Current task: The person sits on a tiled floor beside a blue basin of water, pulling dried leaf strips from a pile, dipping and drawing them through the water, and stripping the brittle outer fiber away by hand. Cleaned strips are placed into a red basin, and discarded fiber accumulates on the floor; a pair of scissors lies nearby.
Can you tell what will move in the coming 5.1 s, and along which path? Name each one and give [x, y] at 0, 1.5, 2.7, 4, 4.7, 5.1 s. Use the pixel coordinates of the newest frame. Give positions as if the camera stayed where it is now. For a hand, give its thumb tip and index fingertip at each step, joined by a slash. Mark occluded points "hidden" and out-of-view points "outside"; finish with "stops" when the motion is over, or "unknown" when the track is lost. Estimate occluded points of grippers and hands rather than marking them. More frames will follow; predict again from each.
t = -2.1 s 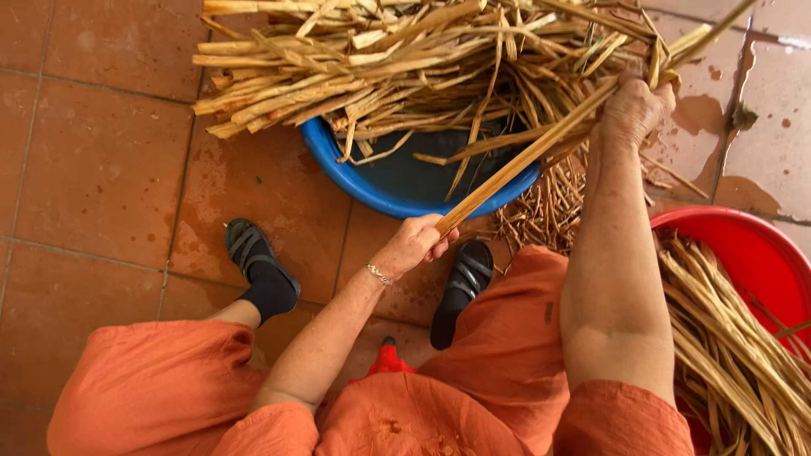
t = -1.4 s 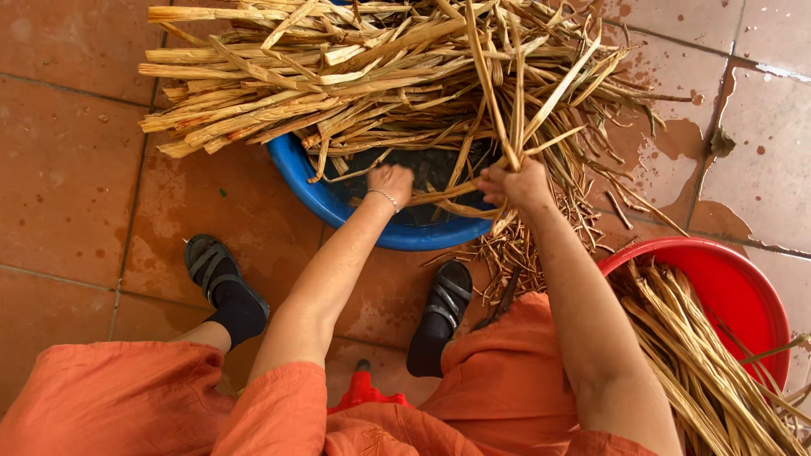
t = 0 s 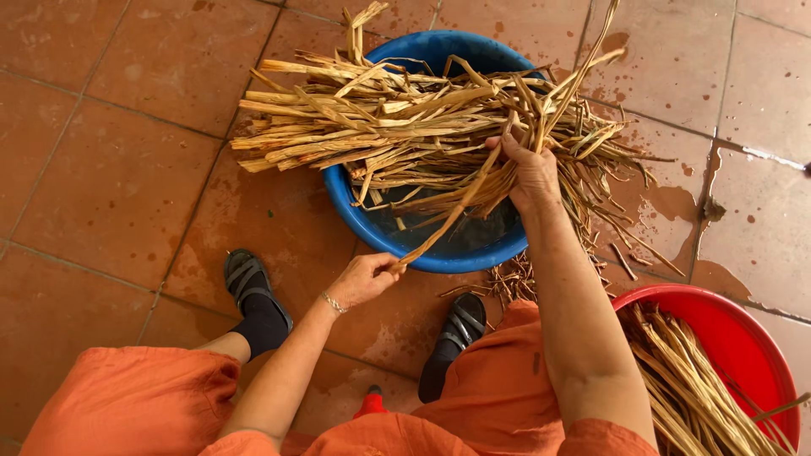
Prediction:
bunch of dried leaf strips: [522, 149] [536, 151] [441, 189] [436, 173] [444, 164] [473, 151]
left hand: [400, 276]/[406, 266] [442, 230]/[448, 250] [406, 231]/[413, 191] [415, 204]/[416, 195] [418, 187]/[419, 182] [431, 194]/[439, 179]
right hand: [505, 138]/[504, 130] [529, 123]/[526, 125] [434, 216]/[437, 206] [432, 196]/[433, 183] [435, 184]/[440, 172] [458, 156]/[457, 170]

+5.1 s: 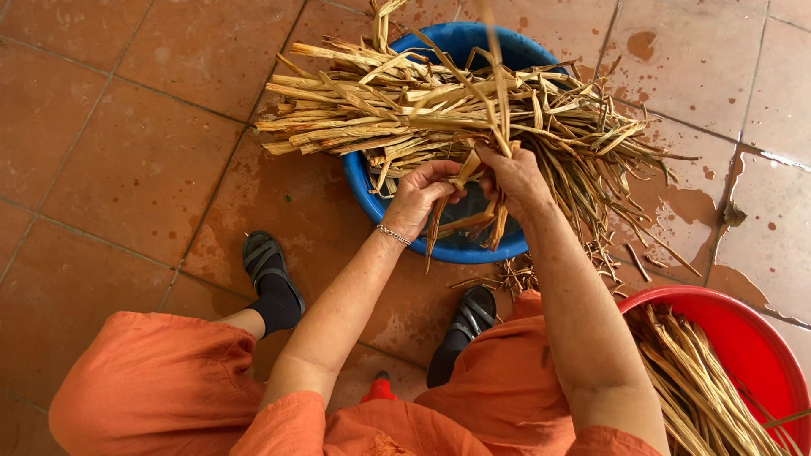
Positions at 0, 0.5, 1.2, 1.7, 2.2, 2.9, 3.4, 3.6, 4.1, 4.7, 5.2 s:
bunch of dried leaf strips: [494, 142] [512, 131] [554, 132] [563, 145] [582, 154] [551, 157] [485, 189] [484, 194] [519, 132] [620, 134] [644, 238]
left hand: [450, 183]/[459, 169] [464, 170]/[473, 177] [470, 199]/[476, 219] [463, 234]/[467, 252] [441, 251]/[453, 260] [449, 227]/[457, 201] [426, 229]/[430, 215] [431, 236]/[426, 221] [471, 206]/[461, 137] [476, 204]/[472, 183] [485, 211]/[487, 204]
right hand: [479, 146]/[477, 160] [487, 126]/[480, 133] [538, 113]/[550, 113] [568, 119]/[582, 122] [614, 115]/[630, 128] [540, 149]/[541, 150] [468, 205]/[479, 202] [469, 208]/[475, 206] [505, 115]/[501, 115] [678, 79]/[669, 74] [738, 234]/[730, 233]

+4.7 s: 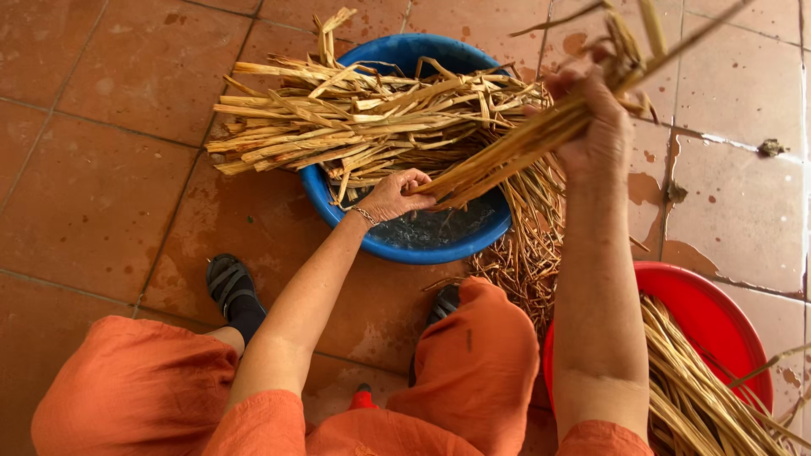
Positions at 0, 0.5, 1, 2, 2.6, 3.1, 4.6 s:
bunch of dried leaf strips: [558, 124] [596, 220] [591, 248] [580, 249] [558, 251] [559, 232] [495, 142]
left hand: [436, 204]/[431, 185] [447, 212]/[448, 205] [436, 229]/[448, 212] [446, 213]/[447, 218] [489, 222]/[485, 208] [487, 229]/[487, 218] [425, 120]/[422, 128]
right hand: [596, 68]/[590, 64] [678, 208]/[671, 207] [667, 245]/[665, 247] [658, 260]/[652, 263] [622, 263]/[613, 266] [553, 252]/[555, 254] [660, 311]/[652, 301]

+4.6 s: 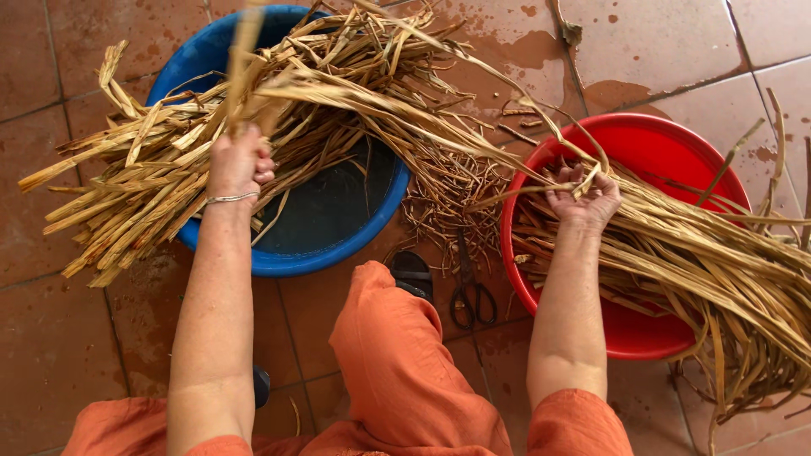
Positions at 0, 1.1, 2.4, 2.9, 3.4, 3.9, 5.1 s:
bunch of dried leaf strips: [342, 99] [406, 175] [365, 175] [403, 170] [347, 207] [359, 187] [437, 188]
bent dried leaf strip: [577, 152] [575, 126] hidden hidden hidden hidden hidden
left hand: [254, 121]/[260, 130] [415, 218]/[419, 215] [370, 204]/[364, 205] [346, 228]/[341, 210] [264, 288]/[265, 272] [213, 289]/[212, 265] [423, 210]/[427, 212]
right hand: [599, 170]/[589, 163] [584, 129]/[582, 126] [635, 192]/[609, 194] [370, 190]/[355, 191] [389, 143]/[375, 158] [438, 113]/[421, 119] [479, 200]/[474, 199]

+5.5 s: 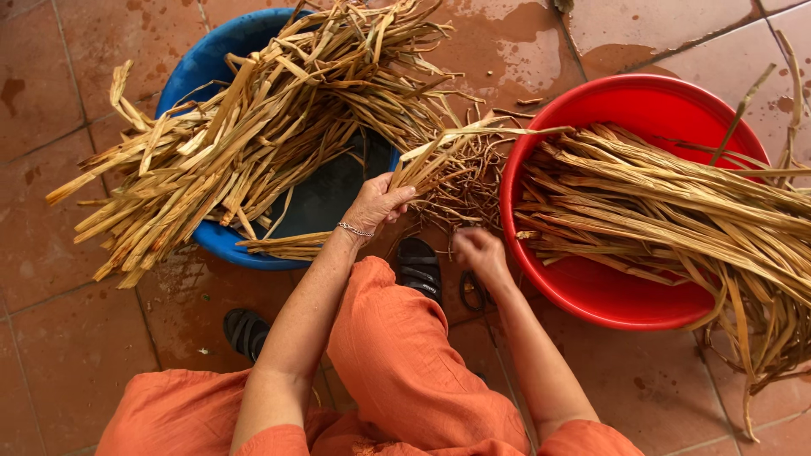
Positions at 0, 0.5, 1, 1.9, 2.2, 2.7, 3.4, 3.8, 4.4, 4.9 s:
bunch of dried leaf strips: [412, 171] [399, 171] [384, 164] [386, 169] [392, 170] [385, 173] [378, 175] [378, 178] [381, 179] [353, 173]
black scissors: [471, 279] [473, 262] [480, 259] [459, 256] [446, 251] [462, 251] [435, 239] [432, 233] [457, 223] [471, 216]
left hand: [413, 187]/[413, 186] [395, 180]/[399, 188] [387, 183]/[384, 183] [386, 188]/[385, 191] [391, 198]/[390, 195] [386, 199]/[383, 197] [363, 185]/[375, 204] [357, 183]/[373, 212] [362, 185]/[375, 211] [328, 178]/[346, 203]
right hand: [456, 238]/[456, 235] [475, 291]/[487, 268] [476, 270]/[480, 255] [474, 275]/[456, 250] [476, 256]/[433, 248] [473, 257]/[446, 249] [451, 240]/[424, 235] [436, 247]/[432, 220] [459, 234]/[444, 223] [492, 218]/[451, 219]

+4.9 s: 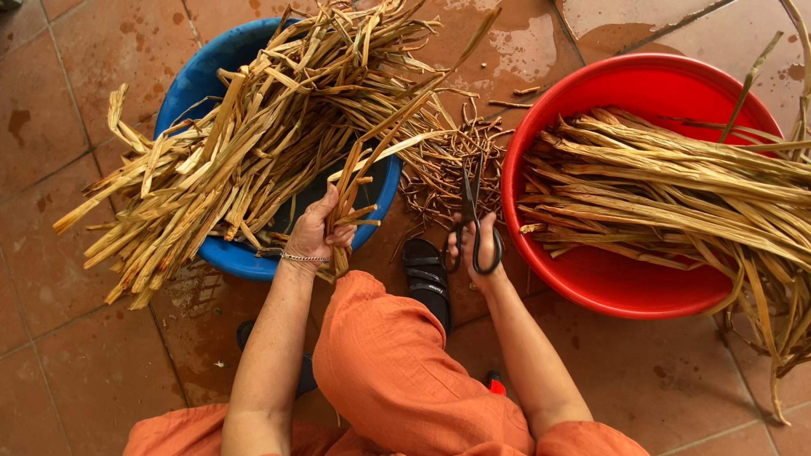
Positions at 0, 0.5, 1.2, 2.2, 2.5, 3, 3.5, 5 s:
bunch of dried leaf strips: [352, 177] [351, 189] [387, 176] [670, 186] [747, 229] [666, 177] stops
black scissors: [473, 213] [483, 185] [473, 237] [476, 243] stops
left hand: [325, 186]/[345, 209] [321, 203]/[338, 235] [359, 192]/[383, 194] [338, 212]/[334, 191] [333, 219]/[330, 203] [334, 216]/[332, 206] [348, 203]/[334, 176] [314, 145]/[324, 134]
right hand: [495, 213]/[454, 216] [502, 176]/[466, 187] [456, 265]/[485, 232] [779, 202]/[751, 202] outside outside [525, 187]/[523, 180] [294, 130]/[291, 132]

